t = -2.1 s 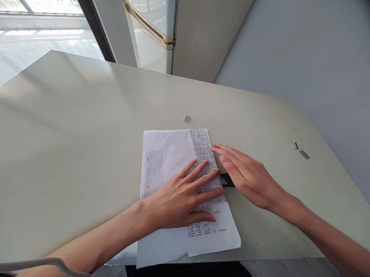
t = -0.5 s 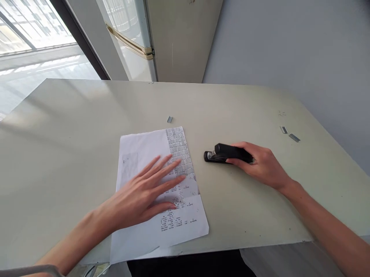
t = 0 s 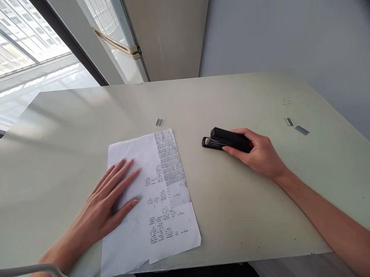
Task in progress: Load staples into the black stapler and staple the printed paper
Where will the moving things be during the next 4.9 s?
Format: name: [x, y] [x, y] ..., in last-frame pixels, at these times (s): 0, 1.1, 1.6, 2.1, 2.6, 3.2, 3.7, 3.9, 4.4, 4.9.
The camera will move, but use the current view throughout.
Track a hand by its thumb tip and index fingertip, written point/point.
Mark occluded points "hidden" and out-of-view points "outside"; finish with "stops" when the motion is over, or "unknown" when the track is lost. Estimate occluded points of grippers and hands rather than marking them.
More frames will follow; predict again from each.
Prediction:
black stapler with red button: [228, 140] [228, 137] [236, 125] [235, 124] [206, 127] [186, 150] [186, 151] [185, 150] [174, 154] [163, 162]
printed white paper sheets: [148, 197] [146, 193] [206, 187] [266, 151] [260, 157] stops
long strip of staples: hidden hidden hidden hidden hidden hidden [156, 152] [156, 151] [145, 156] [133, 161]
left hand: [136, 199]/[139, 171] [114, 217]/[115, 185] [181, 219]/[183, 179] [244, 165]/[243, 141] [204, 171]/[214, 155] [137, 136]/[144, 141] [138, 136]/[144, 142] [131, 135]/[138, 139] [129, 135]/[150, 141] [134, 146]/[140, 149]
right hand: [224, 148]/[226, 137] [226, 142]/[227, 136] [236, 130]/[238, 124] [242, 129]/[246, 116] [206, 133]/[208, 123] [184, 154]/[182, 145] [202, 137]/[193, 138] [191, 148]/[188, 144] [184, 159]/[159, 164] [175, 171]/[134, 184]

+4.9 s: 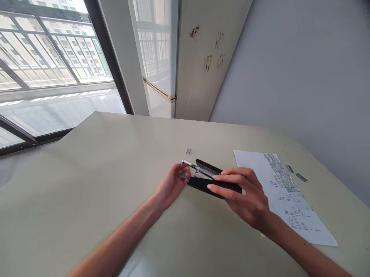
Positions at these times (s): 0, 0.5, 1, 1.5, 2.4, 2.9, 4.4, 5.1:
black stapler with red button: [212, 179] [219, 172] [204, 148] [192, 144] stops
printed white paper sheets: [279, 194] [279, 194] [279, 194] [279, 194] [279, 194] [279, 194] [244, 213] [184, 218]
long strip of staples: [182, 176] [180, 174] [177, 172] [178, 169] [294, 174] [309, 185] [312, 188] [312, 188]
left hand: [185, 164]/[188, 167] [203, 181]/[205, 185] [181, 161]/[184, 158] [170, 156]/[183, 156] [156, 151]/[162, 143] [168, 152]/[170, 150] [205, 173]/[205, 164] [176, 184]/[177, 169]
right hand: [226, 187]/[211, 188] [229, 178]/[223, 172] [203, 153]/[207, 148] [186, 162]/[184, 153] [301, 177]/[300, 176] [317, 186]/[319, 185] [242, 227]/[238, 200] [232, 188]/[224, 175]

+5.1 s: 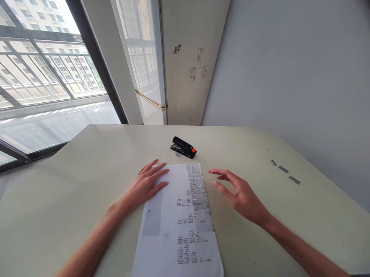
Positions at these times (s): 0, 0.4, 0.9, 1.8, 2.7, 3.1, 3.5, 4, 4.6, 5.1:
black stapler with red button: [183, 148] [183, 148] [192, 146] [231, 180] stops
printed white paper sheets: [177, 217] [168, 208] stops
short strip of staples: [177, 155] [177, 155] [177, 155] [177, 155] [188, 143] hidden hidden hidden hidden [173, 174]
left hand: [168, 185]/[168, 171] [161, 180]/[163, 168] [160, 179]/[163, 168] [175, 156]/[177, 155] [196, 140]/[195, 143] [218, 175]/[197, 174] [215, 180]/[209, 174] [218, 184]/[211, 183] [199, 181]/[193, 181] [178, 175]/[182, 167]
right hand: [216, 184]/[211, 173] [193, 160]/[194, 149] [197, 151]/[198, 149] [237, 184]/[234, 180] [238, 184]/[234, 177] [249, 168]/[234, 172] [244, 169]/[234, 174] [242, 172]/[232, 173] [236, 182]/[233, 177] [237, 182]/[233, 178]

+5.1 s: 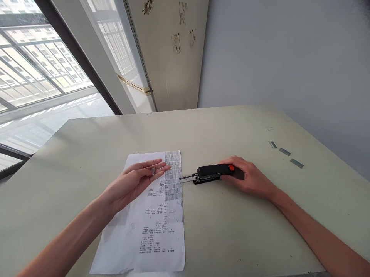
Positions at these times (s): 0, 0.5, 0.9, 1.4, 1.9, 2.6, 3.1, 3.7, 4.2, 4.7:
black stapler with red button: [217, 172] [217, 173] [218, 173] [218, 173] [218, 173] [218, 172] [218, 173] [216, 175] [217, 176] [213, 184]
short strip of staples: [153, 170] [156, 170] [159, 172] hidden hidden [191, 178] [192, 178] hidden hidden hidden
left hand: [154, 174]/[161, 162] [156, 167]/[164, 165] [156, 168]/[164, 167] [155, 185]/[164, 169] [164, 180]/[165, 178] [188, 182]/[192, 180] [189, 182]/[191, 179] [201, 181]/[197, 170] [196, 185]/[192, 172] outside/[146, 223]
right hand: [222, 176]/[219, 170] [222, 176]/[219, 170] [222, 175]/[220, 170] [222, 176]/[219, 170] [223, 176]/[219, 170] [223, 175]/[220, 170] [223, 176]/[220, 170] [221, 175]/[218, 170] [221, 179]/[219, 173] [220, 187]/[216, 179]

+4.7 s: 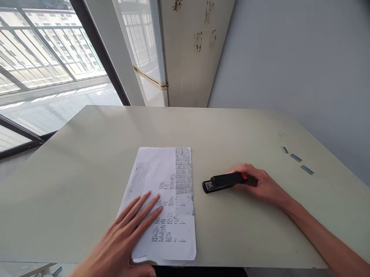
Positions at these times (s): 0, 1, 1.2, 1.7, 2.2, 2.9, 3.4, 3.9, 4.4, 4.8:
black stapler with red button: [228, 182] [220, 192] [218, 192] [208, 192] [206, 193] [207, 195] [207, 193] [207, 193] [207, 194] [236, 182]
printed white paper sheets: [160, 200] [167, 203] [167, 203] [170, 202] stops
left hand: outside/[162, 210] [169, 273]/[176, 219] [179, 247]/[191, 210] [199, 242]/[209, 205] [201, 242]/[209, 205] [202, 241]/[209, 204] [202, 239]/[209, 205] [203, 237]/[209, 204] [204, 239]/[210, 203] [204, 238]/[211, 200]
right hand: [234, 185]/[230, 177] [231, 198]/[224, 183] [221, 178]/[212, 170] [200, 171]/[192, 166] [197, 177]/[190, 170] [196, 177]/[191, 170] [197, 175]/[191, 167] [197, 174]/[192, 167] [197, 175]/[192, 167] [196, 177]/[189, 164]

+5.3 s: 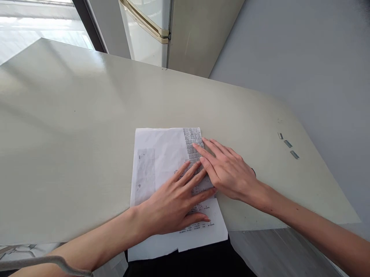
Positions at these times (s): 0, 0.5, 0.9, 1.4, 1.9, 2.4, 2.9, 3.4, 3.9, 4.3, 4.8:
black stapler with red button: [253, 172] [217, 178] [217, 178] [218, 178] [218, 178] [236, 174] [260, 165] [285, 183] [310, 185] [320, 184] [275, 162]
printed white paper sheets: [173, 188] [173, 188] [173, 188] [173, 188] [173, 188] [173, 188] [174, 182] [212, 173] [260, 158] [273, 151] [294, 149]
left hand: [209, 220]/[217, 187] [211, 219]/[216, 188] [212, 219]/[216, 188] [212, 218]/[216, 187] [208, 216]/[216, 188] [202, 209]/[215, 185] [164, 190]/[176, 162] [197, 173]/[210, 152] [242, 158]/[248, 142] [262, 152]/[261, 138] [216, 128]/[212, 126]

